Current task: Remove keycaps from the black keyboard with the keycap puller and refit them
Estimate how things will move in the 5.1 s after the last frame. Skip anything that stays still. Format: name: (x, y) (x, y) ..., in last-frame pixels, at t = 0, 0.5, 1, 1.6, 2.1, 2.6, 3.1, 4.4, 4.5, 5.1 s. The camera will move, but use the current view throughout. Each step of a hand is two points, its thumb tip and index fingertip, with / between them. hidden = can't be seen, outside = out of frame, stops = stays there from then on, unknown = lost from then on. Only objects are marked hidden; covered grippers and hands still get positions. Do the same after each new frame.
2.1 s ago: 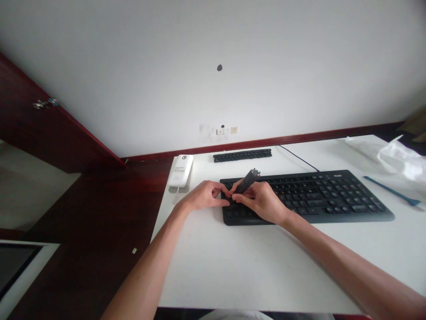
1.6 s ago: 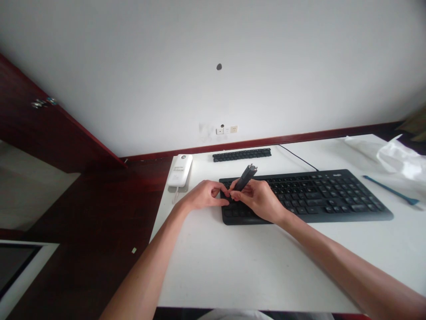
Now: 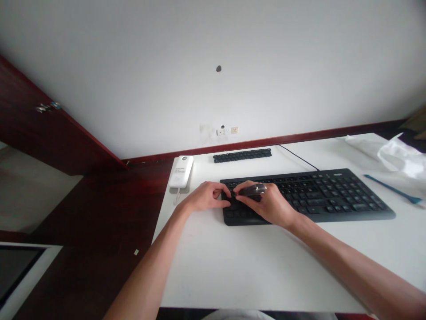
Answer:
dark grey keycap puller: (252, 191) (267, 165) (268, 162) (270, 162) (269, 163) (270, 163) (271, 163) (270, 163) (270, 163) (271, 168)
black keycap: (232, 199) (224, 181) (216, 177) (218, 175) (219, 166) stops
left hand: (230, 205)/(229, 199) (224, 183)/(221, 185) (214, 176)/(212, 179) (216, 178)/(217, 178) (217, 168)/(219, 167) (216, 167)/(218, 164) (215, 167)/(216, 162) (216, 167)/(213, 156) (216, 165)/(212, 156) (226, 186)/(227, 193)
right hand: (239, 197)/(235, 193) (252, 173)/(252, 172) (254, 172)/(254, 171) (256, 170)/(254, 170) (257, 172)/(254, 173) (257, 171)/(254, 172) (257, 170)/(255, 171) (256, 172)/(253, 173) stops

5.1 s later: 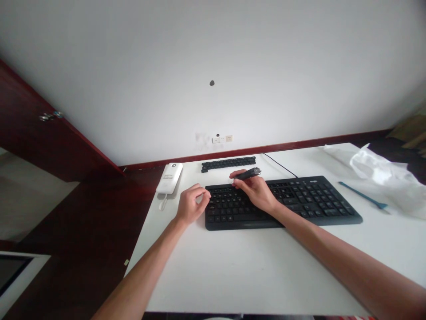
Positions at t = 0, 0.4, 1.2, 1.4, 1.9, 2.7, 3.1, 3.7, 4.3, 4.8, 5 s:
dark grey keycap puller: (248, 174) (242, 180) (236, 186) (237, 186) (238, 187) (233, 188) (225, 187) (231, 196) (220, 193) (224, 188) (227, 194)
left hand: (207, 191)/(209, 198) (214, 197)/(216, 203) (215, 206)/(219, 205) (214, 207)/(219, 205) (212, 212)/(219, 205) (210, 210)/(218, 206) (212, 208)/(217, 204) (218, 210)/(219, 205) (219, 207)/(214, 208) stops
right hand: (235, 179)/(231, 177) (232, 187)/(230, 179) (225, 195)/(223, 196) (226, 195)/(223, 195) (226, 196)/(223, 197) (223, 199)/(219, 199) (220, 201)/(215, 198) (223, 205)/(215, 204) (217, 206)/(214, 205) (218, 201)/(216, 200) (219, 204)/(217, 202)

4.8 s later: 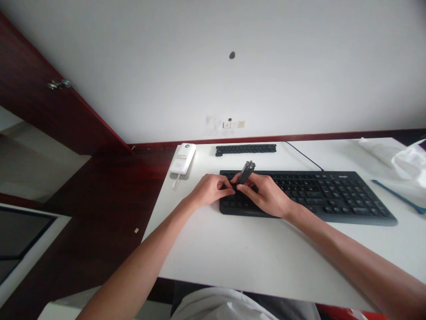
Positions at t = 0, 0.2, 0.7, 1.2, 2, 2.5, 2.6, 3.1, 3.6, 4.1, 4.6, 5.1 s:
dark grey keycap puller: (246, 174) (248, 180) (252, 179) (255, 178) (255, 179) (256, 179) (258, 179) (270, 172) (276, 163) stops
black keycap: hidden hidden hidden hidden hidden hidden (240, 189) (238, 186) (238, 189) (238, 189) (217, 167) (216, 167)
left hand: (235, 192)/(231, 192) (236, 192)/(231, 192) (236, 192)/(235, 190) (236, 193)/(235, 190) (235, 193)/(235, 189) (236, 193)/(235, 190) (236, 193)/(235, 189) (236, 192)/(234, 183) (236, 193)/(233, 190) (235, 192)/(233, 190) (215, 169)/(213, 169) (213, 169)/(212, 167)
right hand: (238, 187)/(235, 185) (239, 190)/(236, 188) (241, 189)/(233, 186) (244, 189)/(235, 187) (244, 189)/(235, 186) (245, 189)/(236, 186) (246, 189)/(239, 185) (253, 180)/(247, 176) (261, 171)/(257, 170) stops

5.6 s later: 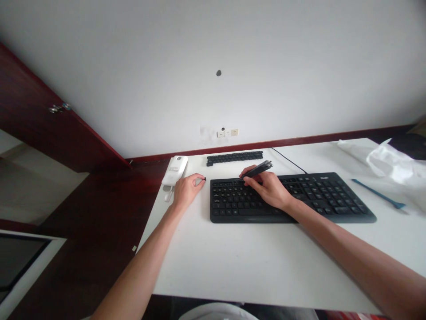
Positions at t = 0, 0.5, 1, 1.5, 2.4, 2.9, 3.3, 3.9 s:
dark grey keycap puller: (258, 170) (258, 170) (257, 170) (258, 170) (258, 170) (260, 168) (254, 172) (247, 175)
black keycap: (204, 179) (216, 172) (216, 165) stops
left hand: (204, 181)/(204, 180) (214, 174)/(214, 172) (216, 167)/(216, 166) (216, 166)/(216, 165) (219, 165)/(217, 160) (239, 211)/(232, 193) (238, 221)/(232, 198) (238, 222)/(232, 198)
right hand: (246, 178)/(243, 176) (245, 177)/(242, 177) (245, 178)/(242, 177) (245, 177)/(242, 177) (245, 177)/(243, 177) (246, 176)/(244, 175) (241, 182)/(238, 183) (237, 187)/(234, 188)

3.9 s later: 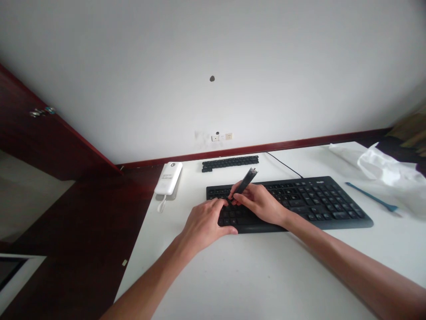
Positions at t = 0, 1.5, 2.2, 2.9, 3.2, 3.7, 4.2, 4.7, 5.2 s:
dark grey keycap puller: (245, 182) (242, 194) (225, 194) (245, 189) (246, 189) (247, 188) (254, 175) stops
black keycap: hidden hidden hidden (230, 208) (231, 208) (229, 206) (229, 208) (228, 206) (215, 194)
left hand: (237, 232)/(229, 207) (227, 209)/(228, 205) (228, 207)/(225, 208) (228, 209)/(228, 206) (229, 210)/(228, 206) (228, 211)/(227, 202) (229, 209)/(227, 205) (228, 208)/(227, 203) (215, 195)/(214, 192)
right hand: (235, 195)/(232, 196) (234, 206)/(226, 205) (227, 206)/(226, 209) (236, 203)/(230, 203) (237, 203)/(229, 202) (236, 199)/(230, 198) (244, 185)/(239, 184) stops

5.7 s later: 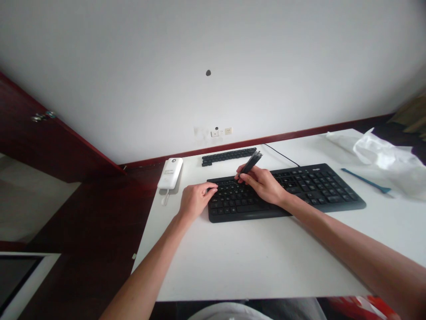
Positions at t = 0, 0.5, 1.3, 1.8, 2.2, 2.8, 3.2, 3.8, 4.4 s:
black keycap: (217, 188) (215, 185) (214, 164) stops
left hand: (216, 189)/(217, 187) (213, 186)/(213, 185) (214, 167)/(215, 166) (214, 166)/(214, 164) (213, 166)/(213, 160) (216, 163)/(215, 159) (240, 197)/(235, 186) (246, 224)/(237, 197) (245, 223)/(236, 198)
right hand: (242, 174)/(238, 173) (241, 175)/(238, 173) (241, 175)/(238, 174) (241, 175)/(238, 174) (241, 175)/(237, 174) (241, 173)/(238, 173) (243, 171)/(241, 170) (245, 169)/(243, 169) (238, 181)/(236, 182)

